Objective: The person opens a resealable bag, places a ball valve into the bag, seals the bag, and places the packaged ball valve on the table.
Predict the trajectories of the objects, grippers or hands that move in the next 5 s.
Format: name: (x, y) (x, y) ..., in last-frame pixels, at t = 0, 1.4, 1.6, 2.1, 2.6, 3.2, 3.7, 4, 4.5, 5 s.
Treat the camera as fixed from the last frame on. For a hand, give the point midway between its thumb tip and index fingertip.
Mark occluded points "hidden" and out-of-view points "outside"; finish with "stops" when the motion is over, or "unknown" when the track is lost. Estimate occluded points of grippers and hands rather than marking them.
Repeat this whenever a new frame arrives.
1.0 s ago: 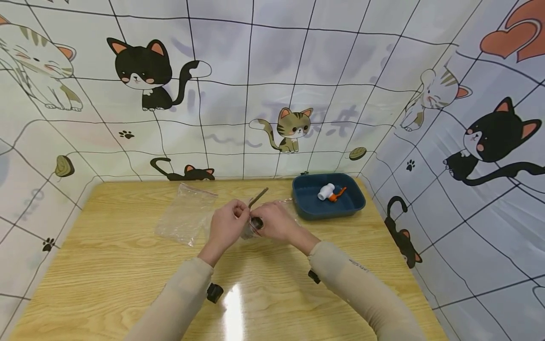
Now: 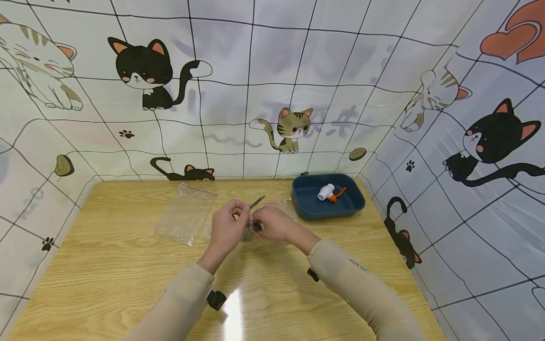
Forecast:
metal ball valve with lever handle: (255, 225) (242, 237) (237, 239) (243, 241) (251, 243) stops
left hand: (252, 210) (243, 205) (237, 202) (235, 198) (234, 211) (236, 210) (238, 213) (233, 210) stops
right hand: (260, 231) (254, 226) (253, 222) (251, 224) (267, 217) (269, 206) (272, 206) (270, 206) (255, 205) (238, 212)

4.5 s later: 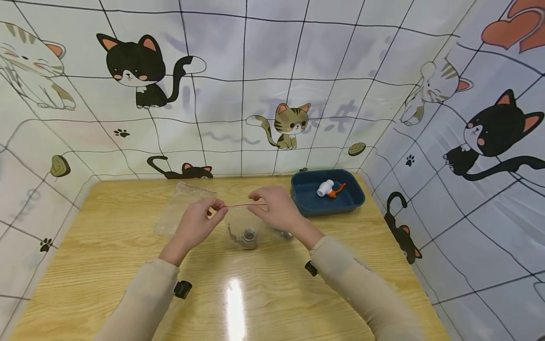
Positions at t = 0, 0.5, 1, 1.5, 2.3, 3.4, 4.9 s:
right hand: (252, 203) (235, 210) (234, 211) (234, 210) (240, 210) (239, 211) (249, 209)

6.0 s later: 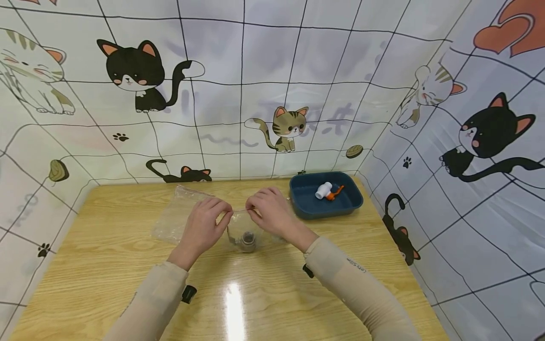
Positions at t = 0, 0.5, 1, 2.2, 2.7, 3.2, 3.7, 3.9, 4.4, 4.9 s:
right hand: (251, 211) (252, 211) (256, 210) (263, 209) (264, 209) (266, 209) (268, 208) (268, 208) (272, 207) (274, 208)

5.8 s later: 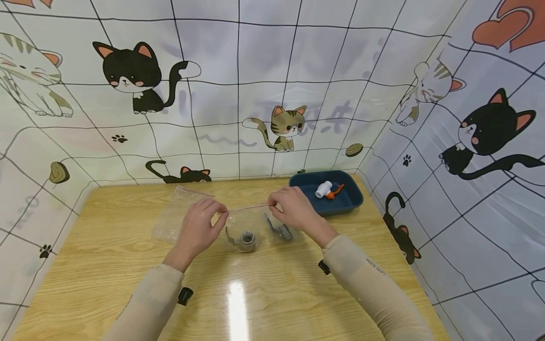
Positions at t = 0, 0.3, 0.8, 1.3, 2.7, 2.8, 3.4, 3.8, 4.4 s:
right hand: (272, 208) (249, 209) (235, 212) (230, 212) (236, 214) (237, 213) (248, 214) (259, 213) (271, 210)

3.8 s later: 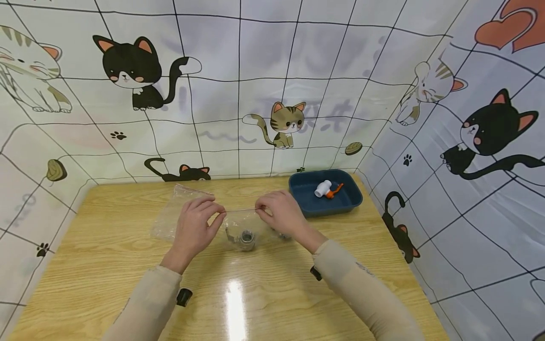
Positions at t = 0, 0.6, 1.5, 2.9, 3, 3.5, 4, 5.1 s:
metal ball valve with lever handle: (245, 240) (246, 239) (245, 240) (245, 240) (245, 241) (248, 250) (245, 251) (247, 244)
left hand: (228, 214) (227, 213) (226, 212) (224, 213) (224, 214) (221, 216) (214, 215) (213, 225)
right hand: (259, 211) (272, 209) (273, 208) (251, 230) (251, 230) (254, 233) (251, 232) (264, 217)

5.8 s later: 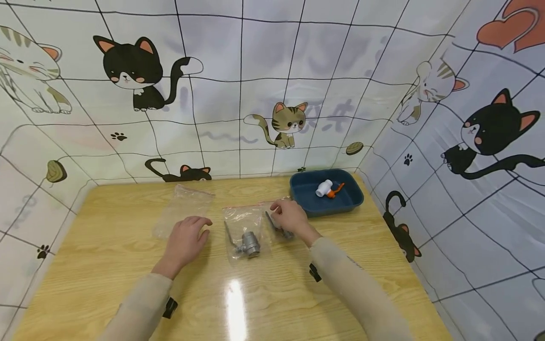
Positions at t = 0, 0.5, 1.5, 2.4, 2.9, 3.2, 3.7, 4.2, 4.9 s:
clear resealable bag with red strip: (182, 212) (182, 213) (191, 247) (197, 260) (201, 258) (205, 259) (216, 245) (230, 248) (237, 246)
left hand: (212, 227) (199, 224) (195, 222) (190, 229) (186, 237) (184, 238) (202, 216) (233, 214) (238, 210)
right hand: (274, 212) (269, 214) (267, 212) (264, 215) (264, 216) (264, 216) (256, 210) (242, 214) (249, 216)

